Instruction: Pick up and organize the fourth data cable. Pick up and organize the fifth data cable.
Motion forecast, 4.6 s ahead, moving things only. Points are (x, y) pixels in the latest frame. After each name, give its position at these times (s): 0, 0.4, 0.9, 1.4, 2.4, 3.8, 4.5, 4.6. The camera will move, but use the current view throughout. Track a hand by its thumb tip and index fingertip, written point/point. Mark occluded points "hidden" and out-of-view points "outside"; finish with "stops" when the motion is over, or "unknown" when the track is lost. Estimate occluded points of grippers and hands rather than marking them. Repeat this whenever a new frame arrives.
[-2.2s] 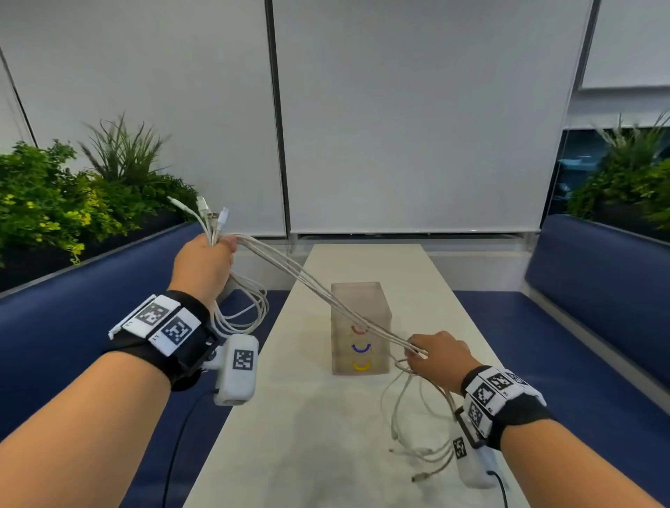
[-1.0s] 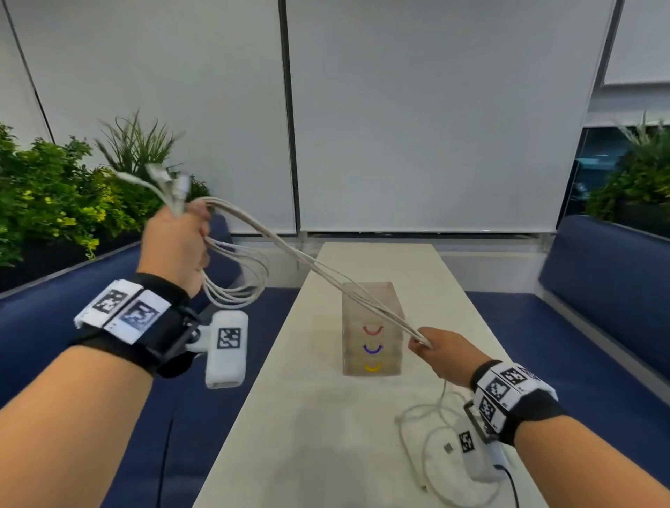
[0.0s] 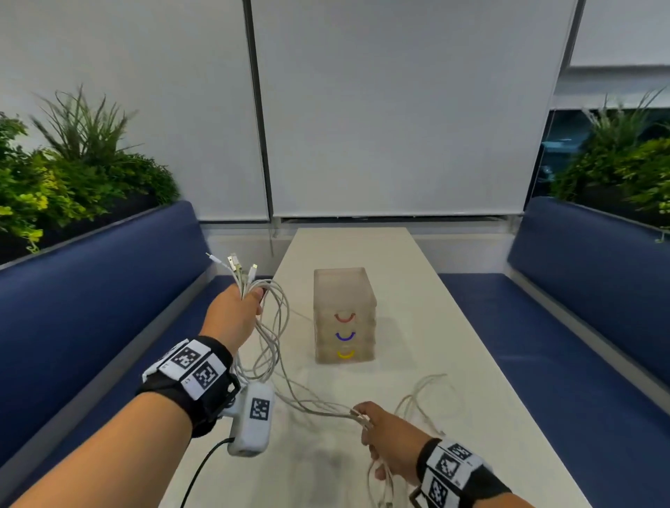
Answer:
bundle of white data cables: (268, 346) (266, 377) (264, 386) (292, 382) (316, 330) (325, 330) (226, 281) (215, 280)
left hand: (256, 285)/(258, 305) (239, 297)/(242, 315) (234, 317)/(236, 335) (271, 311)/(268, 326) (309, 289)/(329, 308) (335, 342)/(327, 352) (195, 245)/(196, 264) (170, 243)/(171, 265)
right hand: (368, 434)/(346, 416) (421, 374)/(404, 370) (439, 419)/(415, 416) (397, 366)/(393, 374) (299, 357)/(300, 312) (330, 333)/(338, 330) (406, 352)/(410, 359) (420, 356)/(427, 365)

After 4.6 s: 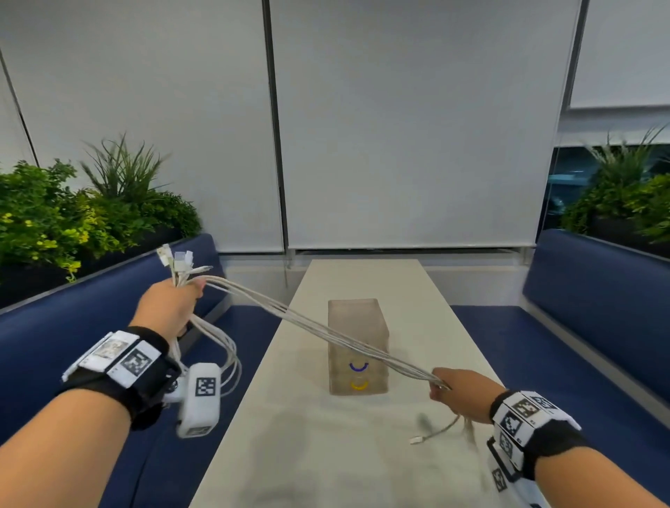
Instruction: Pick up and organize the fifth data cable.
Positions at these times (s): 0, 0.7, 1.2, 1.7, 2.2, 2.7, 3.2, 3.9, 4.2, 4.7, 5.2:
bundle of white data cables: (241, 309) (298, 388) (341, 388) (348, 395) (346, 396) (350, 403) (353, 425) (352, 389) (348, 363) (355, 377) (339, 396)
left hand: (203, 275)/(203, 295) (280, 314)/(272, 332) (339, 324)/(350, 339) (332, 326)/(283, 290) (333, 324)/(322, 310) (335, 332)/(328, 336) (356, 403)/(362, 332) (338, 337)/(343, 356) (332, 309)/(339, 323) (323, 323)/(328, 337) (296, 353)/(301, 365)
right hand: (432, 386)/(440, 395) (416, 405)/(426, 349) (312, 361)/(313, 340) (327, 358)/(318, 369) (324, 365)/(328, 380) (327, 361)/(331, 378) (344, 388)/(349, 400) (352, 334)/(340, 324) (351, 348)/(349, 351) (371, 367)/(371, 341) (444, 487)/(441, 493)

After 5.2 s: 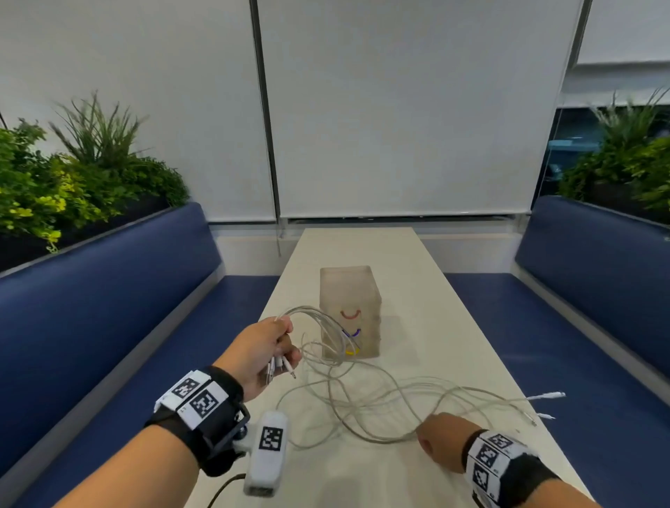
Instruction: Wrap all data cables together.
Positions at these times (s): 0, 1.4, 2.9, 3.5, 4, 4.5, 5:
bundle of white data cables: (330, 361) (326, 349) (324, 351) (323, 354) (320, 338) (305, 357) (330, 345)
left hand: (285, 320)/(290, 331) (325, 315)/(318, 325) (318, 290)/(333, 331) (313, 286)/(334, 289) (297, 269)/(301, 270) (291, 275)/(278, 251) (338, 320)/(355, 327)
right hand: (432, 443)/(428, 448) (315, 368)/(319, 346) (329, 301)/(328, 314) (324, 306)/(332, 314) (325, 372)/(324, 377) (334, 420)/(316, 391) (342, 318)/(337, 314)

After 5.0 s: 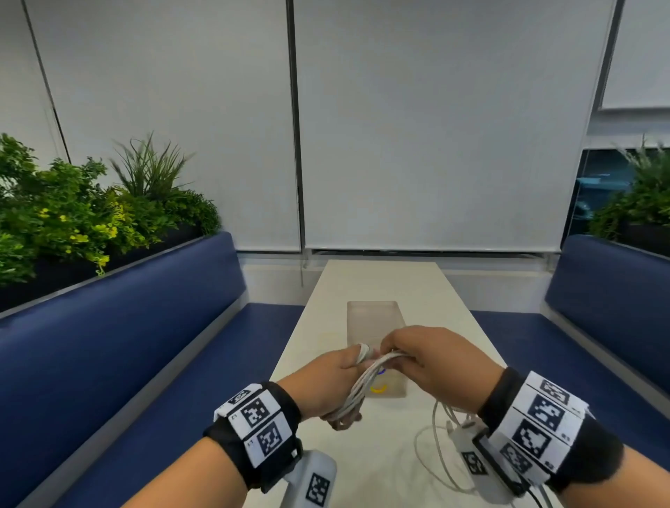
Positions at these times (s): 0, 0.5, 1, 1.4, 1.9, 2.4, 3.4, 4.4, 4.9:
bundle of white data cables: (366, 382) (370, 370) (360, 362) (370, 391) (384, 448) (356, 451) (346, 331) (314, 332) (327, 341)
left hand: (374, 357)/(390, 365) (389, 386)/(378, 391) (345, 319)/(348, 346) (354, 360)/(347, 385) (355, 443)/(341, 461) (322, 410)/(296, 445) (334, 286)/(336, 286) (269, 294)/(279, 294) (302, 308)/(318, 309)
right hand: (379, 356)/(374, 351) (383, 350)/(373, 340) (374, 386)/(359, 341) (399, 312)/(396, 298) (480, 263)/(469, 270) (518, 264)/(513, 262) (374, 385)/(369, 354) (492, 378)/(487, 383) (398, 382)/(387, 382)

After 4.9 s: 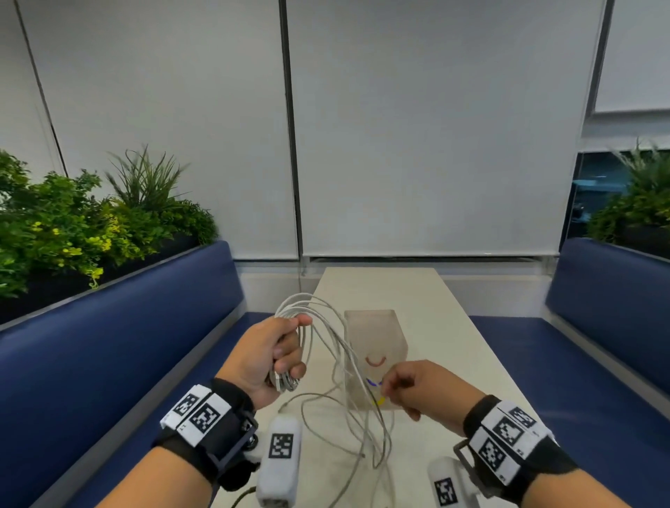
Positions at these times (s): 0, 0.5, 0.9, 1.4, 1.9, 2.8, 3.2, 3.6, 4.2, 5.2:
bundle of white data cables: (319, 356) (319, 355) (288, 353) (333, 372) (306, 354) (327, 380) (327, 352) (287, 302) (293, 346) (343, 364)
left hand: (294, 322)/(309, 322) (297, 332)/(311, 334) (258, 322)/(269, 322) (333, 341)/(346, 351) (288, 321)/(298, 326) (333, 353)/(337, 365) (323, 314)/(327, 318) (264, 250)/(275, 243) (311, 308)/(309, 292) (341, 326)/(331, 350)
right hand: (395, 397)/(382, 398) (393, 377)/(368, 371) (438, 385)/(446, 407) (339, 376)/(342, 317) (424, 381)/(425, 388) (322, 370)/(318, 356) (336, 371)/(334, 365) (346, 397)/(345, 400) (350, 434)/(356, 435) (365, 385)/(357, 357)

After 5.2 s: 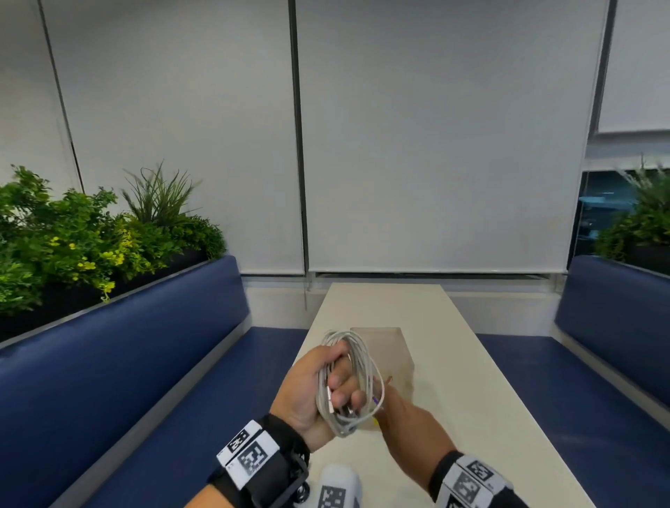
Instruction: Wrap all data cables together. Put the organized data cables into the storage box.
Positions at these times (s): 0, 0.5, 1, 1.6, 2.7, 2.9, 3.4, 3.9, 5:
bundle of white data cables: (350, 382) (336, 372) (299, 365) (370, 437) (393, 440) (397, 431) (426, 422) (432, 429) (388, 397)
translucent drawer with red handle: (387, 375) (387, 375) (387, 375) (387, 375) (387, 375) (387, 375) (387, 375) (383, 369) (375, 404)
left hand: (349, 345)/(338, 369) (325, 337)/(322, 360) (294, 341)/(294, 341) (400, 403)/(399, 421) (392, 409)/(396, 420) (398, 410)/(400, 412) (367, 412)/(375, 393) (379, 410)/(388, 375) (372, 437)/(371, 420)
right hand: (371, 404)/(363, 376) (392, 430)/(374, 421) (387, 443)/(386, 454) (386, 404)/(365, 386) (390, 382)/(381, 382) (398, 385)/(391, 385) (430, 383)/(424, 388) (421, 388)/(418, 390) (382, 367)/(390, 379)

